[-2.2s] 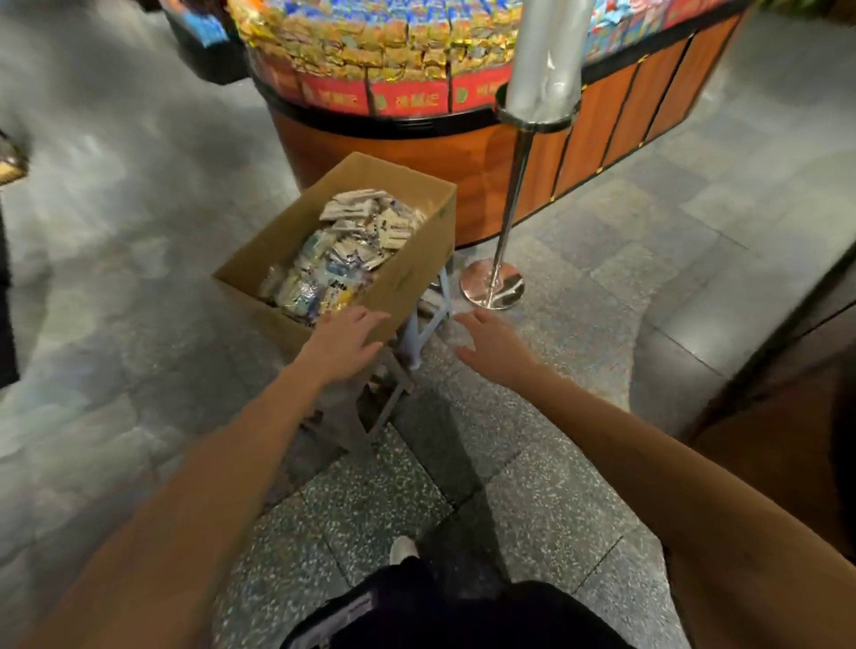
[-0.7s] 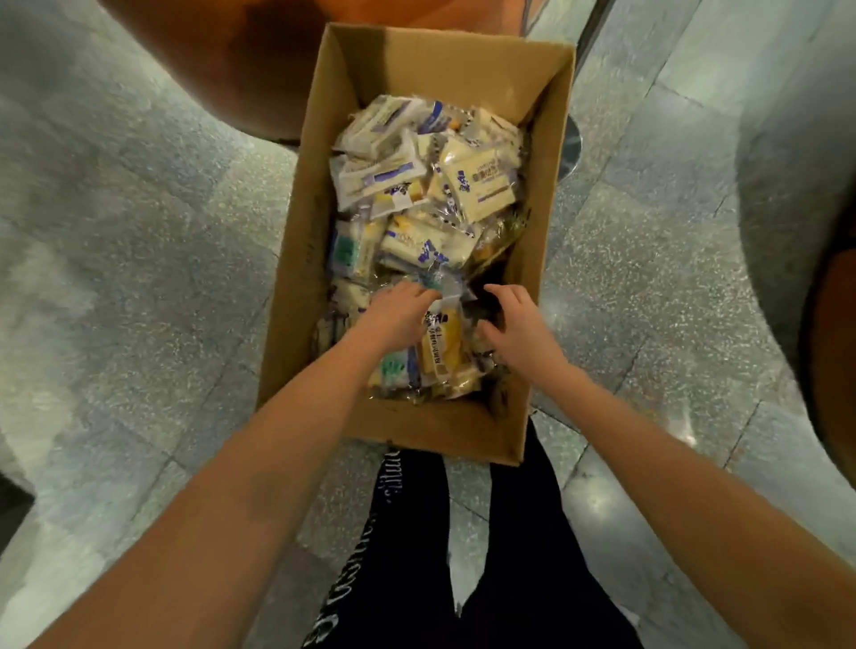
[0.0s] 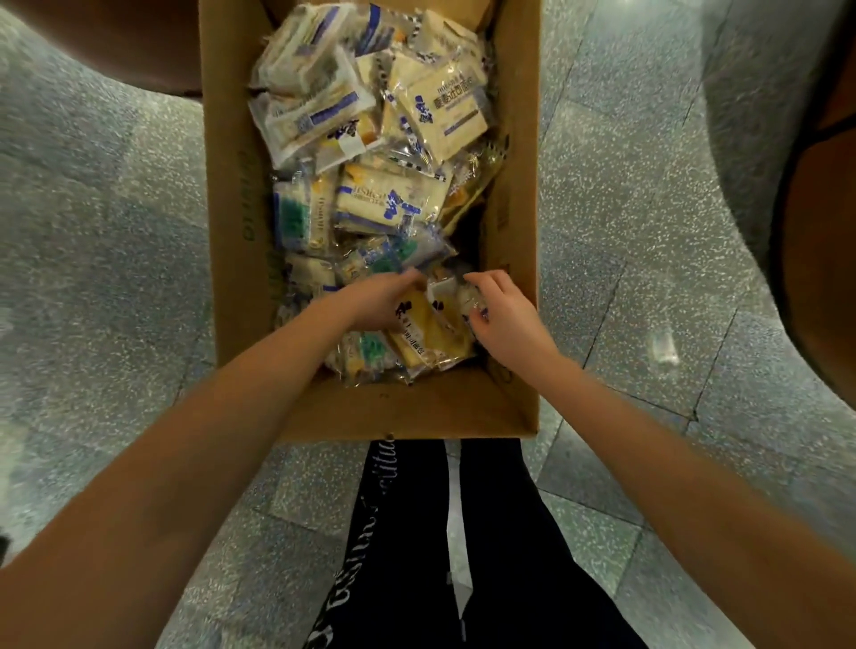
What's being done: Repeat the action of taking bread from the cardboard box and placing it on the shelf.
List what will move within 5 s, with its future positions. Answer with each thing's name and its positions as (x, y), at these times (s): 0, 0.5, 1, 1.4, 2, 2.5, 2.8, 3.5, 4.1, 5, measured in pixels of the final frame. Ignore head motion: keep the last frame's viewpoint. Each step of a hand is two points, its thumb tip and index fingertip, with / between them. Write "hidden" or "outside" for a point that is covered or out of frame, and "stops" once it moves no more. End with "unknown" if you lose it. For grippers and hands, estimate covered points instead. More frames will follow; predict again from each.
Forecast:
yellow toast bread packet: (428, 328) (357, 329) (360, 329) (341, 332) (335, 311) (588, 259) outside outside outside outside
yellow toast bread packet: hidden (432, 336) (443, 338) (438, 331) (456, 321) (792, 340) outside outside outside outside
left hand: (401, 328)/(423, 286) (330, 330)/(354, 288) (337, 327)/(352, 284) (322, 327)/(328, 288) (314, 316)/(309, 275) (571, 243)/(589, 182) outside outside outside outside
right hand: (472, 306)/(467, 271) (425, 329)/(428, 273) (431, 323)/(434, 290) (428, 340)/(412, 309) (464, 326)/(453, 282) (805, 343)/(805, 277) outside outside outside outside

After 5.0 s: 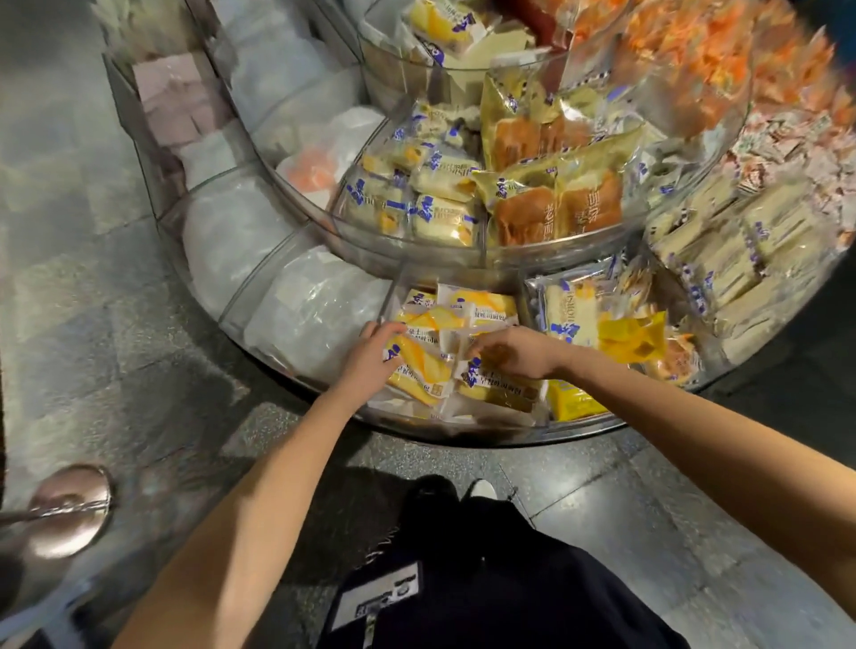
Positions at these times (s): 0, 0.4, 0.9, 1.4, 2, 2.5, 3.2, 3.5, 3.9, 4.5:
yellow toast bread packet: (417, 369) (412, 390) (419, 385) (421, 388) (421, 386) (411, 382) (411, 382) (411, 382) hidden hidden
yellow toast bread packet: (499, 377) (491, 386) (484, 386) (483, 381) (482, 383) (479, 387) (494, 377) (494, 377) hidden hidden
left hand: (400, 361)/(407, 331) (403, 387)/(407, 348) (403, 383)/(403, 342) (414, 399)/(442, 357) (437, 397)/(434, 343) (406, 367)/(415, 318) (237, 513)/(208, 460) outside outside outside
right hand: (502, 370)/(473, 358) (492, 379)/(464, 371) (493, 399)/(469, 369) (494, 419)/(460, 359) (482, 413)/(465, 364) (473, 375)/(477, 330) (313, 468)/(296, 415) (165, 646)/(129, 597) outside outside

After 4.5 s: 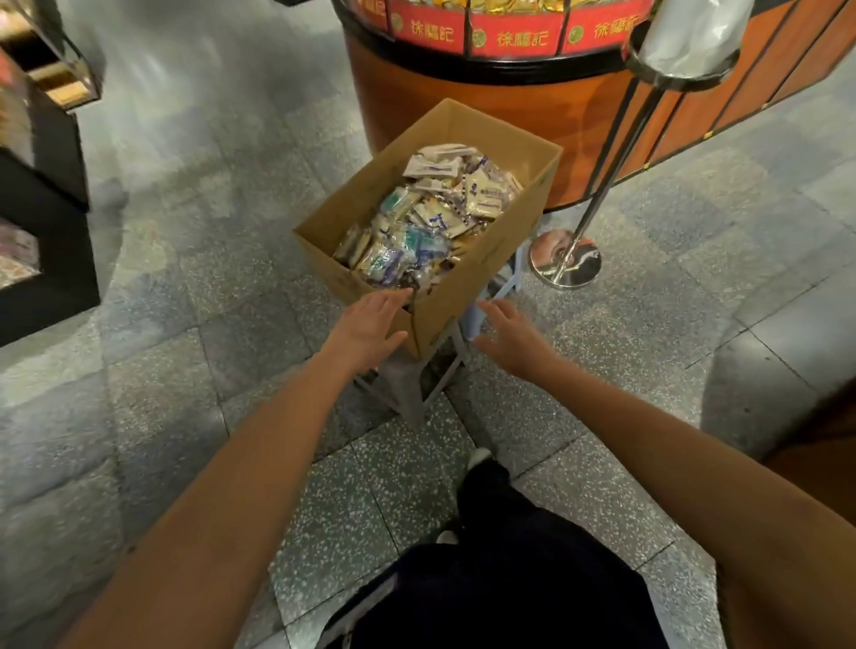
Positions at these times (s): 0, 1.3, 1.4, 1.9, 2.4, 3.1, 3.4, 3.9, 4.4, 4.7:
pale bread packet with blue print: hidden (384, 257) (384, 257) (382, 258) (367, 234) (386, 197) (416, 164) (508, 172) (784, 272) outside
pale bread packet with blue print: hidden hidden hidden hidden (408, 258) (440, 200) (459, 174) (559, 206) outside outside
left hand: (404, 329)/(406, 285) (387, 271)/(376, 248) (387, 274)/(377, 249) (379, 271)/(374, 248) (368, 241)/(363, 229) (385, 200)/(381, 183) (412, 158)/(415, 133) (508, 163)/(527, 141) (798, 265)/(828, 250) outside
right hand: (474, 337)/(480, 298) (416, 261)/(392, 245) (419, 263)/(390, 244) (425, 260)/(401, 244) (421, 271)/(399, 261) (437, 196)/(442, 186) (458, 172)/(465, 143) (561, 198)/(583, 160) outside outside

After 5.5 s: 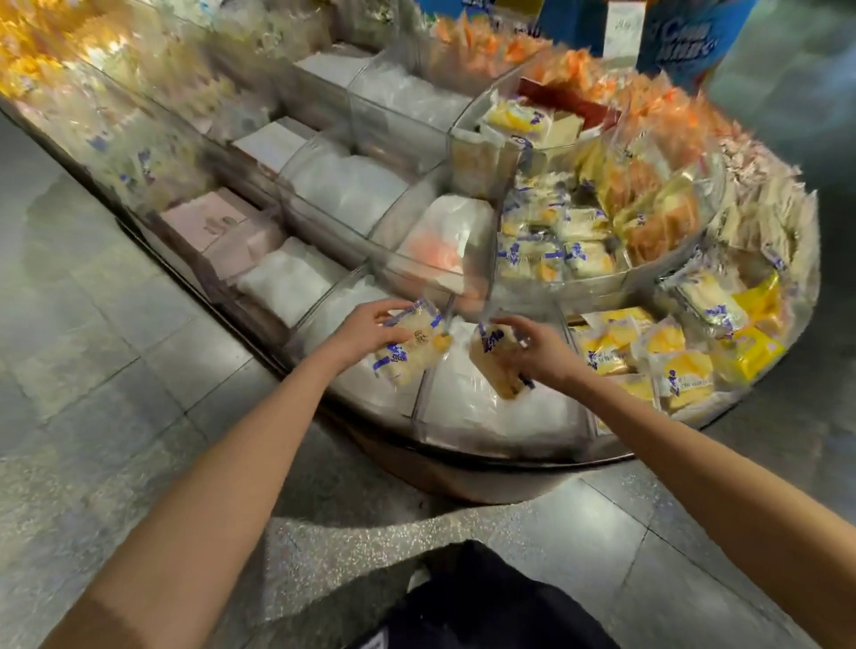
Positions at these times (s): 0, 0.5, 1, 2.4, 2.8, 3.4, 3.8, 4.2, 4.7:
pale bread packet with blue print: (411, 344) (418, 215) (436, 178) (461, 193) (453, 182) (446, 178) (441, 175) (444, 174) (452, 176)
pale bread packet with blue print: (500, 359) (491, 236) (470, 211) (469, 199) (460, 200) (464, 191) (457, 183) stops
left hand: (409, 336)/(414, 305) (417, 214)/(428, 186) (436, 178)/(449, 162) (446, 208)/(468, 179) (436, 202)/(449, 185) (434, 187)/(445, 176) (429, 186)/(441, 172) (427, 189)/(443, 169) (440, 208)/(467, 181)
right hand: (498, 355)/(489, 320) (494, 244)/(484, 211) (478, 223)/(476, 197) (475, 214)/(470, 192) (470, 206)/(456, 194) (468, 220)/(461, 190) (475, 212)/(463, 175) (463, 221)/(462, 183) (469, 229)/(491, 199)

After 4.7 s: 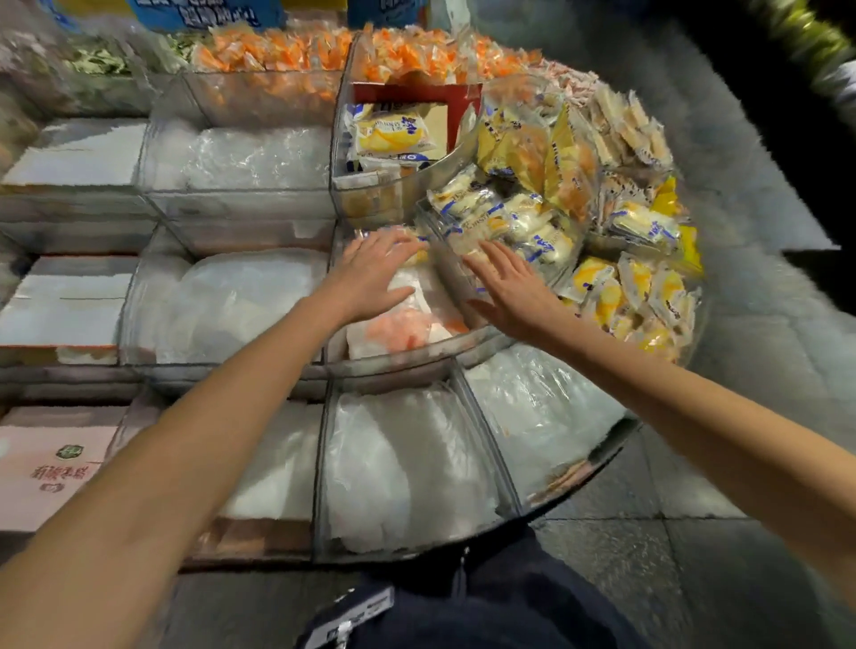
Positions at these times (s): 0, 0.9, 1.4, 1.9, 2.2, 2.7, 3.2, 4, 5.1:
left hand: (410, 288)/(422, 241) outside outside unknown
right hand: (467, 297)/(467, 250) outside outside unknown

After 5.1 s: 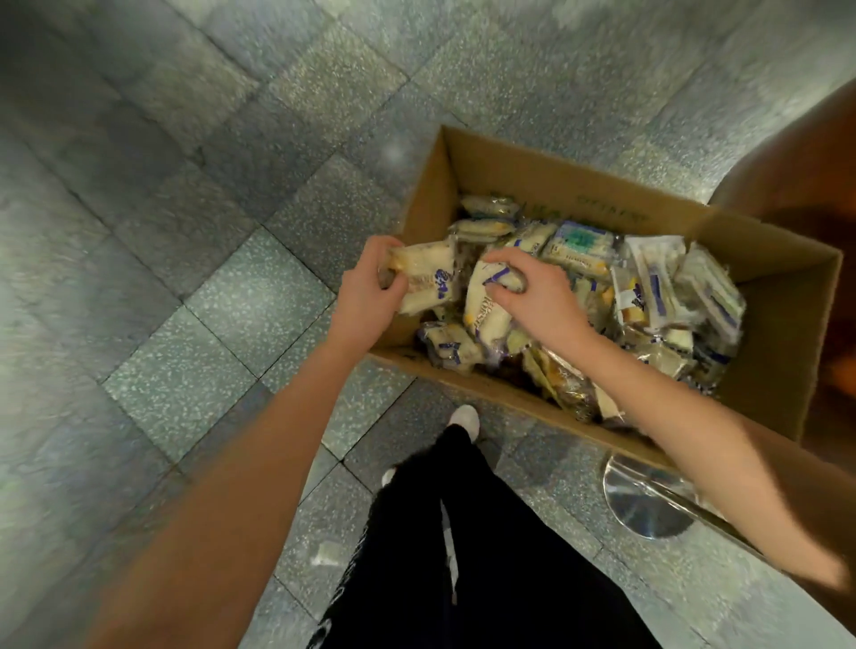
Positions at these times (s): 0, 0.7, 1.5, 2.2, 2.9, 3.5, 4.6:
pale bread packet with blue print: (425, 276) (11, 606) outside outside outside outside outside
pale bread packet with blue print: (491, 305) (91, 622) outside outside outside outside outside
left hand: (399, 276)/(401, 250) outside outside unknown
right hand: (487, 283)/(481, 256) (77, 624)/(50, 590) unknown

